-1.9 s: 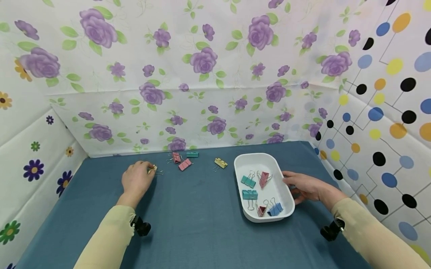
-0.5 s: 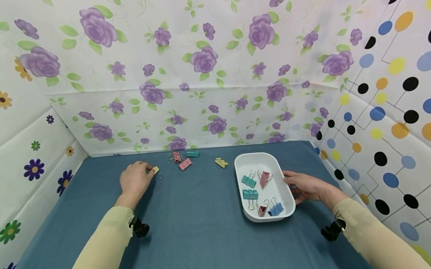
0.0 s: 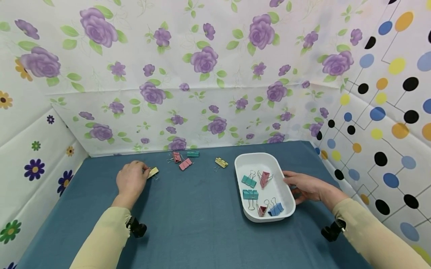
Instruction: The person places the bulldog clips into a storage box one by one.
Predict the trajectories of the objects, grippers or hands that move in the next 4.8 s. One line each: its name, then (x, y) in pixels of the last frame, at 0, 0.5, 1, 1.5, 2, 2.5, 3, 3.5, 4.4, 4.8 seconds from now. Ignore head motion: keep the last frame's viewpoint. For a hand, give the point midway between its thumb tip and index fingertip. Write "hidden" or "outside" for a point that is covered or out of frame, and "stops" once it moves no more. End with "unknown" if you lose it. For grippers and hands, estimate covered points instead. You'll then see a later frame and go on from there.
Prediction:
yellow bulldog clip: (153, 173) (152, 174) (151, 173) (152, 169) (156, 168) (163, 165) (172, 163) (181, 162) (194, 164) (200, 166)
left hand: (148, 170) (147, 170) (146, 170) (147, 165) (150, 164) (157, 160) (165, 159) (173, 158) (188, 159) (195, 160)

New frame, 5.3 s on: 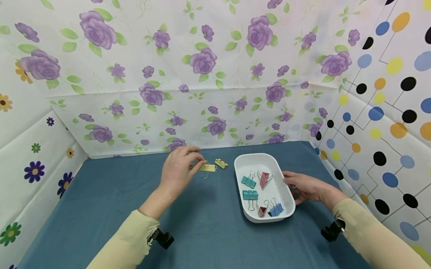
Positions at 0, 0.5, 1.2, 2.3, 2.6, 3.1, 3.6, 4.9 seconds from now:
yellow bulldog clip: (207, 168) (217, 170) (228, 171) (243, 175) (249, 176) (253, 179) (260, 183) (265, 193)
left hand: (203, 162) (211, 163) (221, 164) (237, 167) (241, 168) (246, 171) (253, 175) (259, 175)

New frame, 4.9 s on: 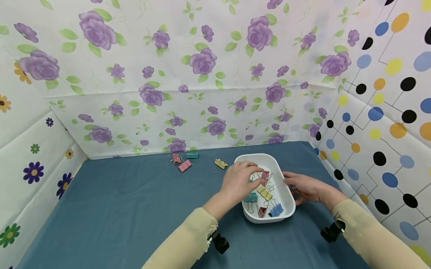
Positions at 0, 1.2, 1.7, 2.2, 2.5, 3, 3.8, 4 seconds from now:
left hand: (259, 175) (237, 161) (225, 158) (215, 157) (212, 157) (212, 156) (213, 161) (216, 162)

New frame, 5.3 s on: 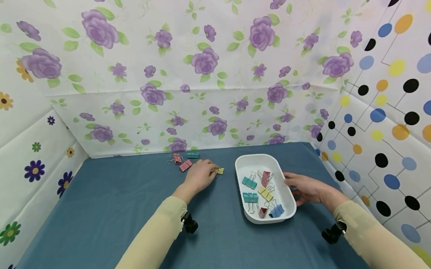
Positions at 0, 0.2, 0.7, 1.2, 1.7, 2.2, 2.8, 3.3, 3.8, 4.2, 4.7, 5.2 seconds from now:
yellow bulldog clip: (220, 170) (219, 172) (219, 175) (217, 175) (217, 175) (216, 177) (214, 176) (213, 170) (212, 167) (214, 164) (218, 160) (222, 158)
left hand: (215, 169) (215, 171) (214, 175) (213, 173) (211, 173) (210, 172) (208, 169) (207, 164) (206, 161) (207, 159) (211, 154) (215, 152)

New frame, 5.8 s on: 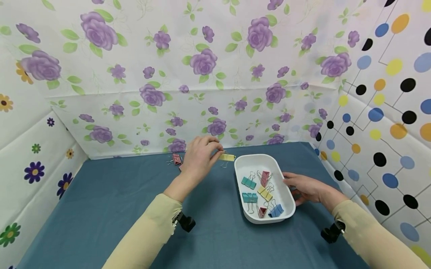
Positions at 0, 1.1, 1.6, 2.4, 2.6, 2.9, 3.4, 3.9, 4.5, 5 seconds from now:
yellow bulldog clip: (227, 157) (242, 163) (247, 166) (252, 172) (252, 174) (252, 176) (249, 182) stops
left hand: (220, 151) (236, 157) (240, 160) (245, 166) (247, 167) (248, 169) (249, 166) (245, 163) (238, 159) (225, 156)

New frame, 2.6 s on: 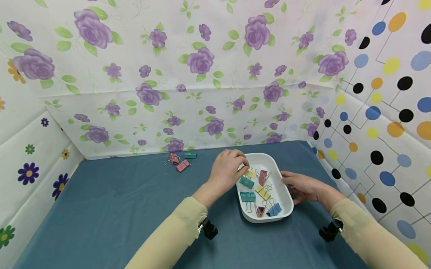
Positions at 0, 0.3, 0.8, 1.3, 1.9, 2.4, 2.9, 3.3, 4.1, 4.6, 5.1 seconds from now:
left hand: (244, 167) (246, 168) (246, 165) (243, 162) (236, 158) (223, 155) (212, 154) (203, 155) (187, 156) (180, 158) (178, 159)

